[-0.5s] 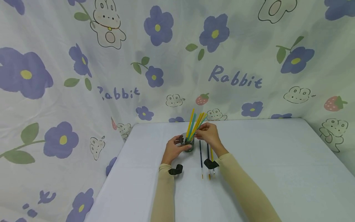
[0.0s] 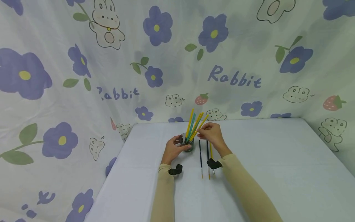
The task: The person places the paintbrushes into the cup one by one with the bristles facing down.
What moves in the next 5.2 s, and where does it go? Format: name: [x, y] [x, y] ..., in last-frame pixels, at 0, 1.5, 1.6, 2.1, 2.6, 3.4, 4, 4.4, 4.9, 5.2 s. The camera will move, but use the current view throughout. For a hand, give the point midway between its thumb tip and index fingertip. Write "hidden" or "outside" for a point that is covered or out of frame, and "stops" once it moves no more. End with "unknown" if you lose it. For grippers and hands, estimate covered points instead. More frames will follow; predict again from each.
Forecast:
yellow paintbrush: [212, 155] [212, 155] [212, 155] [212, 155] [214, 156] [221, 154] [215, 140] [213, 132] [208, 128] [205, 126]
right hand: [194, 130] [210, 144] [210, 145] [208, 149] [209, 152] [214, 150] [213, 137] [211, 130] [206, 124] [202, 122]

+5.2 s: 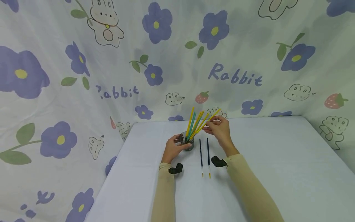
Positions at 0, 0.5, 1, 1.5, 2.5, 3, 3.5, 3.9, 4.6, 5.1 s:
yellow paintbrush: [205, 125] [201, 125] [199, 127] stops
right hand: [203, 121] [197, 124] [195, 127] [192, 129] [202, 132] [209, 138] [208, 146] [205, 150] [205, 153] [206, 159]

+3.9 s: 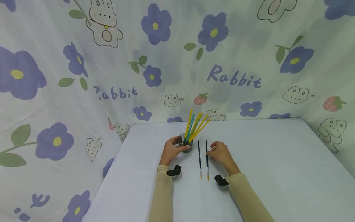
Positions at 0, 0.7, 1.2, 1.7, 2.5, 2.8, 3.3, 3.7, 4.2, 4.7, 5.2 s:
dark blue paintbrush: [207, 160] [208, 160] [211, 160] [213, 159] [213, 142] [214, 138] [211, 130] [205, 128] [198, 129] [196, 131] [196, 132]
right hand: [204, 152] [203, 155] [205, 161] [206, 157] [210, 140] [211, 136] [207, 130] [201, 128] [193, 130] [190, 133] [190, 134]

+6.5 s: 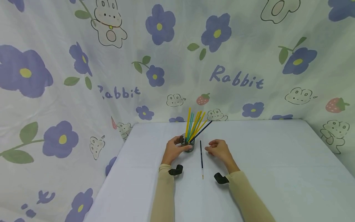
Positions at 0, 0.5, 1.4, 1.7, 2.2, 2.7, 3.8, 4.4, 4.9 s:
thin dark navy paintbrush: [202, 160] [202, 159] [207, 160] [209, 158] [209, 149] [213, 141] [216, 134] [209, 126] [202, 127]
right hand: [202, 147] [197, 152] [201, 160] [202, 154] [205, 145] [211, 138] [214, 131] [206, 125] [199, 125]

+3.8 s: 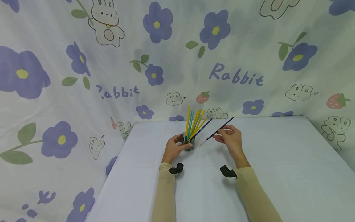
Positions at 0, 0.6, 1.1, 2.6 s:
thin dark navy paintbrush: [216, 132] [209, 124] [202, 126] [199, 129]
right hand: [214, 130] [206, 123] [199, 124] [191, 132]

